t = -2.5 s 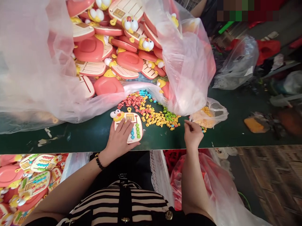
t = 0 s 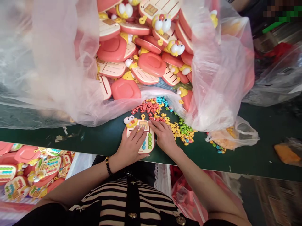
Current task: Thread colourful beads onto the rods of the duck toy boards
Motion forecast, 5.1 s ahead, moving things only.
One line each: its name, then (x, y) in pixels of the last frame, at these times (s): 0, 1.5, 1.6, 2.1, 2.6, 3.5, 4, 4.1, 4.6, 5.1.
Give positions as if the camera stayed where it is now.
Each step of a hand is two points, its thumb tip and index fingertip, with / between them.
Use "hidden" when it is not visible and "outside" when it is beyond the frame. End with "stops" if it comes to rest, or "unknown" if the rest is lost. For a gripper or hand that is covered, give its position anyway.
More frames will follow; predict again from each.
red and cream duck toy board: (141, 136) hidden hidden (26, 161) stops
red and cream duck toy board: (145, 76) (146, 76) (140, 74) (132, 151) (139, 140) stops
left hand: (148, 153)/(147, 133) (141, 81)/(144, 75) (136, 88)/(139, 75) (121, 166)/(134, 160) (144, 160)/(145, 144) (146, 159)/(151, 136) (142, 162)/(139, 138) (142, 161)/(140, 139) stops
right hand: (155, 130)/(146, 122) (163, 154)/(158, 147) (162, 151)/(158, 146) (147, 117)/(142, 116) (152, 119)/(149, 119) (155, 136)/(148, 130) (151, 129)/(146, 125) (148, 134)/(144, 128) (153, 119)/(149, 115) (149, 132)/(145, 128)

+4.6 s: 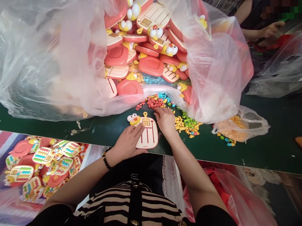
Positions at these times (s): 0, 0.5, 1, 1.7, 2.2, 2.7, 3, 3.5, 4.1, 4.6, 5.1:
left hand: (146, 151)/(144, 127) (146, 150)/(143, 128) (147, 153)/(140, 129) (145, 152)/(140, 134) (145, 150)/(140, 128) (145, 151)/(141, 136) (145, 150)/(141, 136) (148, 151)/(145, 129) (151, 150)/(148, 130) (149, 144)/(147, 126) (151, 151)/(147, 132)
right hand: (156, 112)/(152, 109) (153, 124)/(149, 120) (150, 128)/(145, 121) (152, 125)/(148, 122) (149, 126)/(142, 120) (154, 119)/(150, 117) (149, 135)/(147, 125) (164, 118)/(162, 115) (165, 123)/(162, 118) (144, 138)/(144, 123) (156, 116)/(153, 115)

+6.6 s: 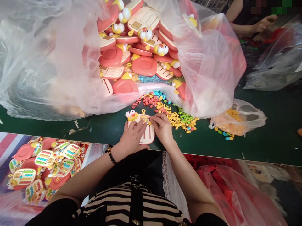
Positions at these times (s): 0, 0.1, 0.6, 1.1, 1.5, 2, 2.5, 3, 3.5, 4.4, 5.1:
left hand: (148, 147)/(146, 124) (148, 147)/(145, 125) (146, 143)/(141, 121) (146, 145)/(143, 124) (145, 142)/(142, 122) (148, 144)/(145, 123) (150, 144)/(144, 128) (148, 145)/(143, 131) (146, 146)/(143, 130) (147, 146)/(145, 130) (148, 146)/(145, 130)
right hand: (153, 118)/(149, 117) (152, 122)/(147, 120) (142, 122)/(138, 122) (150, 113)/(147, 113) (143, 132)/(140, 122) (155, 115)/(152, 113) (148, 127)/(146, 119) (146, 132)/(145, 121) (144, 131)/(142, 117) (160, 99)/(151, 93) (160, 97)/(157, 96)

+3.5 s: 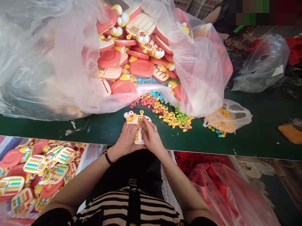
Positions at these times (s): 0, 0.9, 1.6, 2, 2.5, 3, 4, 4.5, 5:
right hand: (144, 130)/(142, 116) (158, 99)/(149, 93) (158, 97)/(155, 97) (148, 118)/(144, 116) (149, 114)/(146, 116) (146, 127)/(145, 119) (158, 103)/(155, 101) (149, 125)/(145, 119) (151, 130)/(142, 123)

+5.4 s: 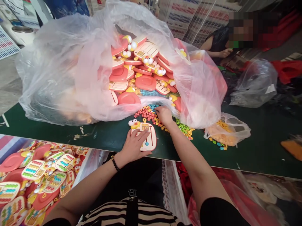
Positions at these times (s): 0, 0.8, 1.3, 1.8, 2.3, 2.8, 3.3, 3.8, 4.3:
right hand: (157, 110)/(153, 109) (150, 135)/(147, 127) (159, 115)/(155, 112) (157, 113)/(154, 113) (152, 128)/(148, 126) (150, 137)/(143, 130) (180, 125)/(177, 119) (173, 123)/(171, 122) (156, 122)/(152, 120)

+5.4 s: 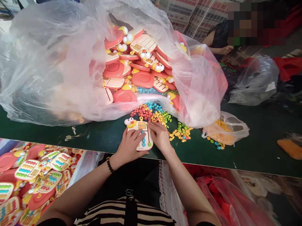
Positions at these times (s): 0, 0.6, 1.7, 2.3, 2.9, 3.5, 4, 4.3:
small green bead: (147, 125) (149, 141) stops
small yellow bead: hidden hidden hidden hidden hidden (168, 129) (167, 133) (158, 134)
right hand: (149, 126)/(144, 124) (167, 125)/(164, 124) (165, 122)/(164, 122) (155, 121)/(152, 120) (160, 126)/(154, 125) (167, 127)/(169, 129) (166, 135)/(166, 133) (159, 134)/(159, 131)

